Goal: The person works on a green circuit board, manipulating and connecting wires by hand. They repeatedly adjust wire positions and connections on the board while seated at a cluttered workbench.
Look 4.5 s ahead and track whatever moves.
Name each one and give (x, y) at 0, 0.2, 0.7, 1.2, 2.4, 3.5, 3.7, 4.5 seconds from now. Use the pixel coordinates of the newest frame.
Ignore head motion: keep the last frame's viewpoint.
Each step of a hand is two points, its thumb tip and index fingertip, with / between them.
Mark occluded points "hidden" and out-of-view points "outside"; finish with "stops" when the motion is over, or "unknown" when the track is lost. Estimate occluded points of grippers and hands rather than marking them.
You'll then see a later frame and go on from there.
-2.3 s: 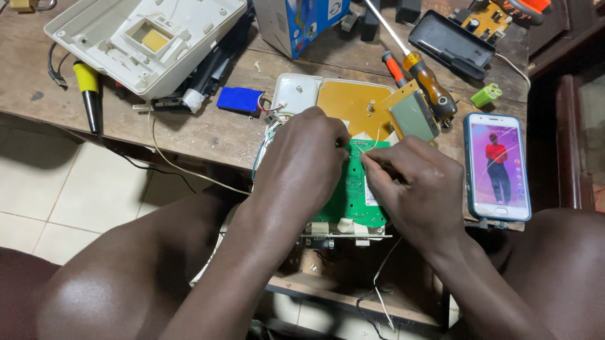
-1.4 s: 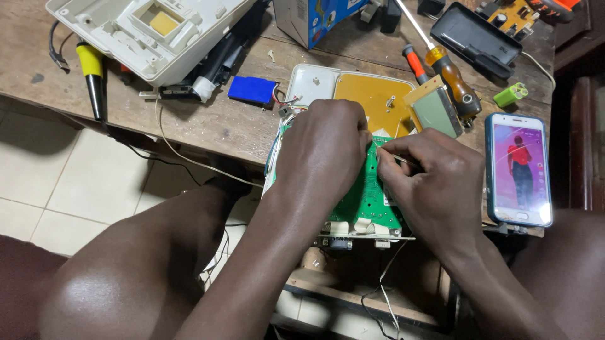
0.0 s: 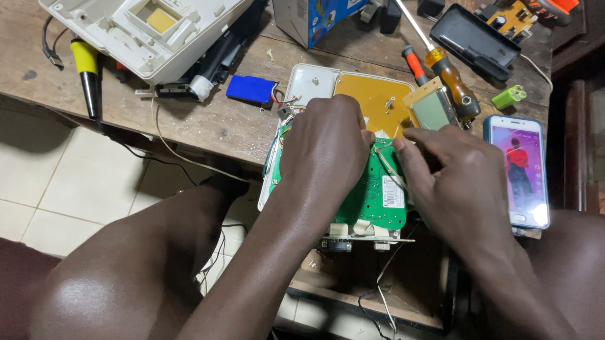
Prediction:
right hand: (400, 144)/(403, 133) (389, 144)/(396, 132) (393, 141)/(400, 136) (394, 146)/(392, 138) (390, 158)/(386, 144) (396, 172)/(389, 146) (397, 172)/(389, 147) (390, 173)/(391, 152)

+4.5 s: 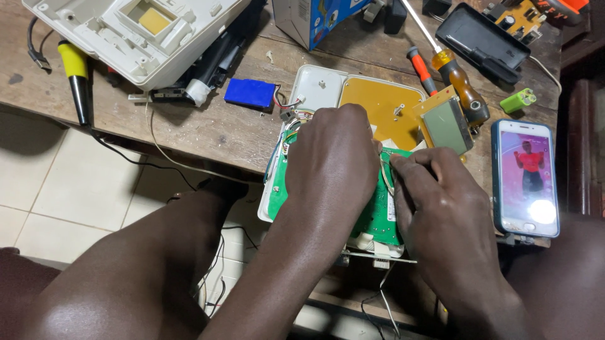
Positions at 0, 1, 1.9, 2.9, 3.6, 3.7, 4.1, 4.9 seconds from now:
right hand: (392, 179)/(393, 158) (413, 180)/(391, 160) (401, 176)/(385, 158) (398, 170)/(393, 165) (398, 174)/(390, 172) stops

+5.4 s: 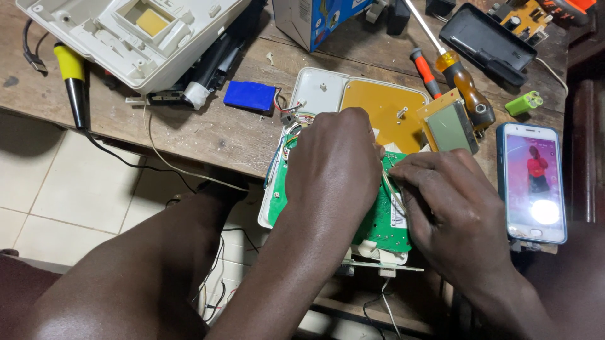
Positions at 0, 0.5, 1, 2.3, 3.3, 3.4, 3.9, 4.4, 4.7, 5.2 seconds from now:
thin white cable: (388, 181) (387, 184) (386, 186) (387, 186) (386, 185) (386, 185) (387, 183) (387, 182) (396, 170) (440, 143)
left hand: (370, 147)/(357, 145) (370, 146)/(357, 147) (370, 145)/(357, 146) (374, 146)/(358, 142) (373, 146)/(356, 143) (374, 146)/(356, 143) (370, 145)/(357, 145) (369, 145)/(357, 146) (376, 142)/(363, 150) (420, 150)/(422, 150)
right hand: (399, 175)/(392, 171) (400, 177)/(395, 170) (402, 178)/(394, 170) (402, 178)/(396, 169) (405, 178)/(396, 171) (405, 179)/(396, 171) (407, 180)/(396, 173) (405, 181)/(395, 173) (411, 177)/(402, 170) (428, 166)/(429, 155)

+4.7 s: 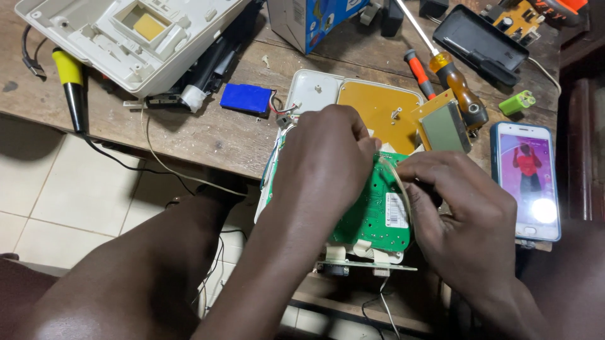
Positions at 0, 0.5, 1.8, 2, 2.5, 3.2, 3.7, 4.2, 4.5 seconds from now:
thin white cable: (393, 171) (436, 144) (400, 155) (402, 152) (398, 155) (397, 157) (388, 158) stops
left hand: (373, 144)/(360, 151) (416, 151)/(418, 150) (355, 149)/(357, 147) (354, 144)/(352, 146) (366, 139)/(351, 142) (367, 138)/(349, 143) (362, 139)/(346, 144) (364, 139)/(345, 141) (364, 139)/(347, 137)
right hand: (408, 178)/(399, 171) (424, 167)/(426, 155) (407, 161)/(413, 172) (408, 158)/(415, 169) (404, 161)/(412, 172) (404, 164)/(410, 176) (397, 166)/(397, 161) stops

